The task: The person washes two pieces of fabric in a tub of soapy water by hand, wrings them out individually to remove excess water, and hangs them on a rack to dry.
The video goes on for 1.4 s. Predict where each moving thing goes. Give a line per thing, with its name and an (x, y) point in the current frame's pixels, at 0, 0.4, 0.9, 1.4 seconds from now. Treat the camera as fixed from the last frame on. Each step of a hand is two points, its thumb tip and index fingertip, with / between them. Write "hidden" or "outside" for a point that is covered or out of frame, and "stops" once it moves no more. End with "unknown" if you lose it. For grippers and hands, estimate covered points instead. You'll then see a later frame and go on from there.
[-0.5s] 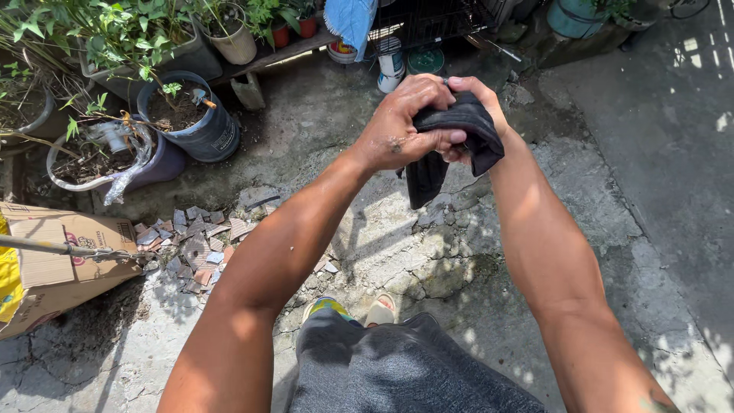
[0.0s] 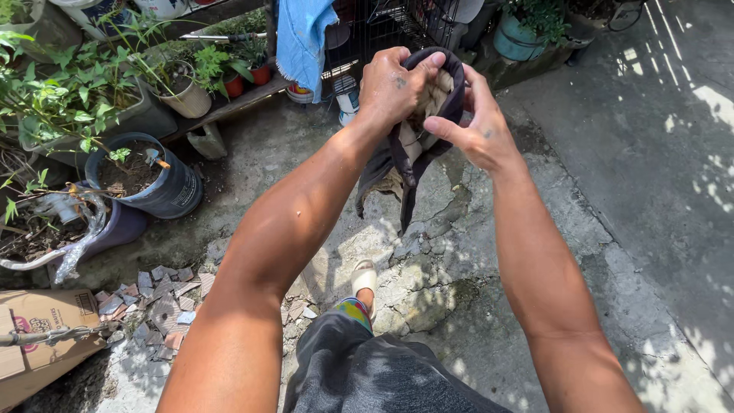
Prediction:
dark fabric with beige lining: (411, 143) (425, 66) (507, 47) outside
left hand: (437, 61)/(415, 81) (397, 40)/(378, 5) outside outside
right hand: (438, 113)/(443, 79) (464, 31)/(465, 22) (549, 19)/outside outside

